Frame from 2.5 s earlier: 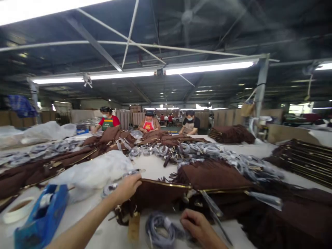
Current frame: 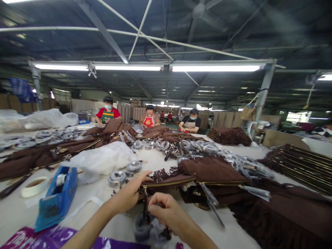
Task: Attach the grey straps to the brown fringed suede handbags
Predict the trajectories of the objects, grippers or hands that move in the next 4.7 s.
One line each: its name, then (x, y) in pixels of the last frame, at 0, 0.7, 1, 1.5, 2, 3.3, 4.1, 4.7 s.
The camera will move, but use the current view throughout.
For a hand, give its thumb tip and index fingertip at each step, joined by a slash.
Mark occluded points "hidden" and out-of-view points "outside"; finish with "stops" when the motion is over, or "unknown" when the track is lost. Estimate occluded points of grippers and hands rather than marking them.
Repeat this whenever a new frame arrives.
brown fringed suede handbag: (166, 182) (162, 183) (162, 181) stops
left hand: (138, 195)/(152, 174) (135, 189)/(142, 185) (134, 189)/(144, 180) (134, 194)/(138, 193) (129, 203)/(135, 205) (131, 201)/(133, 208) (123, 210)/(127, 211) (130, 217)/(129, 224)
right hand: (148, 208)/(152, 211) (152, 201)/(151, 207) (152, 195)/(153, 199) (147, 186)/(147, 188) (147, 187)/(147, 189) (141, 186)/(139, 187) (136, 188)/(134, 189) (134, 190)/(133, 191)

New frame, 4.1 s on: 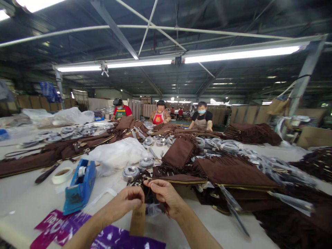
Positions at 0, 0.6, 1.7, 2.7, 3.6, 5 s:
brown fringed suede handbag: (174, 179) (174, 180) (158, 188) (170, 192) (157, 192) (158, 192)
left hand: (139, 207)/(142, 208) (145, 213)/(145, 220) (128, 199)/(135, 192) (163, 189)/(164, 194) (136, 191)/(147, 178) (145, 189)/(145, 179)
right hand: (150, 186)/(149, 186) (149, 187)/(147, 188) (198, 195)/(199, 201) (187, 209)/(182, 212) (175, 200)/(171, 205) (156, 191)/(153, 193)

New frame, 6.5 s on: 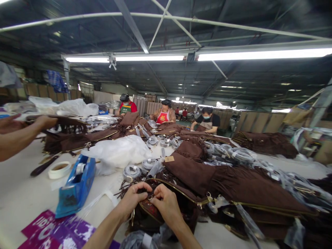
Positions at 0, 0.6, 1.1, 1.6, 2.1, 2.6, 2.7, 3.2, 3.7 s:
brown fringed suede handbag: (163, 204) (172, 207) (181, 220) (178, 212) (174, 210) (176, 207) (176, 208) (173, 207) (171, 207)
coiled grey strap: (139, 242) (139, 242) (154, 245) (161, 229) (156, 232) (153, 246) outside stops
left hand: (148, 198)/(151, 193) (153, 197)/(152, 204) (168, 190)/(163, 200) (171, 197)/(166, 206) (169, 198)/(163, 208) (164, 197)/(163, 209) (165, 199)/(165, 210) (165, 200)/(166, 215) (164, 200)/(165, 215)
right hand: (154, 201)/(154, 199) (155, 205)/(156, 202) (176, 182)/(175, 187) (178, 180)/(172, 184) (169, 194)/(166, 187) (169, 196)/(169, 196) (168, 197)/(168, 198) (166, 201)/(166, 201) (166, 201)/(166, 201)

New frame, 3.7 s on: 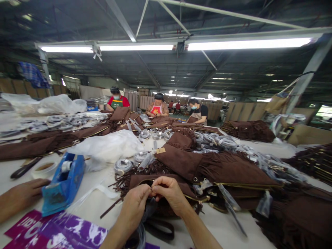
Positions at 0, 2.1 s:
left hand: (151, 188)/(152, 202) (132, 195)/(144, 197)
right hand: (152, 189)/(153, 189) (157, 195)/(150, 189)

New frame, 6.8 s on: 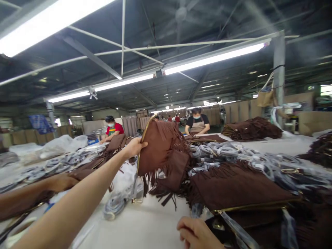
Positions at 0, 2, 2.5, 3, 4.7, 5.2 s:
brown fringed suede handbag: (169, 178) (162, 237) (162, 230) stops
left hand: (151, 144)/(151, 145) outside/(128, 248) outside outside outside (119, 226)/(125, 226)
right hand: (182, 233)/(180, 237) outside unknown

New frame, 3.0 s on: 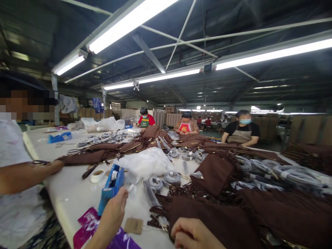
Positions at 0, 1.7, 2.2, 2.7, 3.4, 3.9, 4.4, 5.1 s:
brown fringed suede handbag: (207, 220) (207, 220) (207, 220) (207, 220) (207, 220) (207, 220) (207, 220) (214, 225)
coiled grey strap: (155, 183) (155, 183) (155, 183) (160, 177) (203, 215) (223, 227) outside hidden
left hand: (123, 196)/(127, 201) (182, 223)/(179, 234) (167, 199)/(170, 202) (162, 177)/(163, 178) (204, 188)/(202, 186) (219, 202)/(217, 193) (235, 215)/(235, 219) outside

